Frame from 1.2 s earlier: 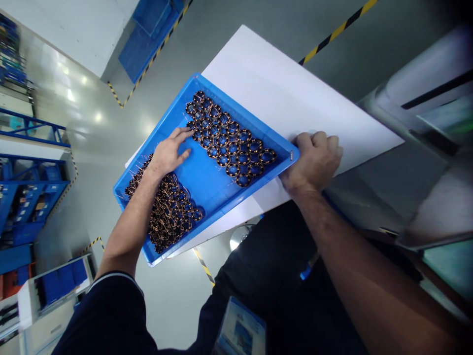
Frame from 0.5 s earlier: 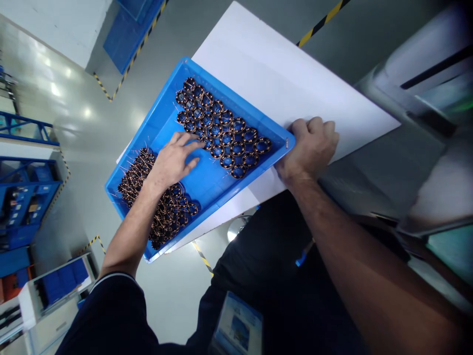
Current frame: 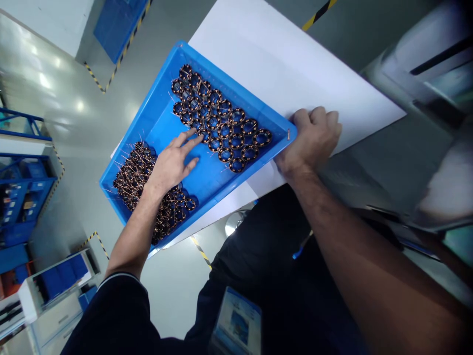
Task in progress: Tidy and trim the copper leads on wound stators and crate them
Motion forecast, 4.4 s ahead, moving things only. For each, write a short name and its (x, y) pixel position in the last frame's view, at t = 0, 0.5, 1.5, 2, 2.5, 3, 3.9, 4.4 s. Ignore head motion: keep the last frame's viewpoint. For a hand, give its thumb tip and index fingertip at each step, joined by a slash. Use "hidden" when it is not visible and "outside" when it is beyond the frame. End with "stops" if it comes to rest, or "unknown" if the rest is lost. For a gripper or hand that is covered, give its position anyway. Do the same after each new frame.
left hand: (197, 159)/(203, 136) (202, 160)/(205, 136) (202, 162)/(204, 136) (202, 162)/(205, 135) (205, 162)/(206, 135) (223, 149)/(214, 147) (231, 142)/(228, 135) (185, 126)/(178, 110)

